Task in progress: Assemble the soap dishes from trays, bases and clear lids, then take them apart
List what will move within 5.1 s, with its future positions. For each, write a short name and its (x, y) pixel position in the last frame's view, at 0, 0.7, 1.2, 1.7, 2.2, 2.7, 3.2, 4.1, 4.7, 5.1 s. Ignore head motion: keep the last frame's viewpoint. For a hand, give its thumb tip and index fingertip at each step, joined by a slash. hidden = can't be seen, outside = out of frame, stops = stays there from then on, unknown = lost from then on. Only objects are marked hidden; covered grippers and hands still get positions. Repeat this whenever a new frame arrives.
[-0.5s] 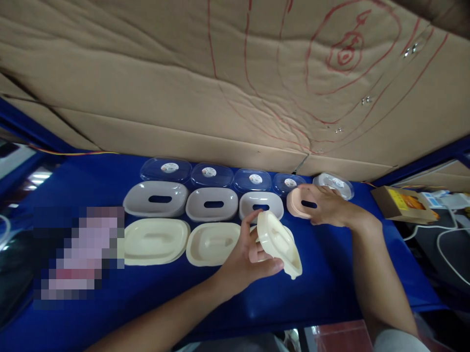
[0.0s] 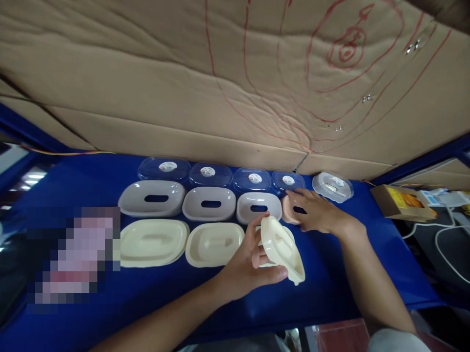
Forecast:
cream soap dish base: (283, 249) (323, 242) (316, 242) stops
clear lid with sticker: (333, 185) (333, 185) (333, 185) (330, 184) (346, 199) (325, 203) (324, 192) (320, 185) stops
gray slotted soap tray: (332, 190) (332, 190) (332, 190) (327, 189) (336, 197) (291, 254) (287, 252) (285, 247) (292, 239) (346, 202)
cream soap dish base: hidden hidden hidden hidden (328, 199) (286, 257) (284, 254) (282, 250) (283, 246) (278, 244)
left hand: (287, 277)/(269, 217) (285, 278)/(282, 237) (287, 285)/(302, 257) (285, 282)/(302, 257) (291, 284)/(283, 229) (297, 297)/(281, 224) (295, 290)/(277, 223) (293, 282)/(277, 222) (290, 271)/(267, 218) (290, 261)/(265, 219)
right hand: (301, 227)/(283, 195) (323, 266)/(316, 222) (317, 259)/(316, 222) (326, 197)/(334, 175) (329, 216)/(340, 183) (316, 225)/(327, 182) (318, 203)/(327, 185) (329, 199)/(327, 186) (290, 286)/(283, 225) (339, 217)/(347, 196)

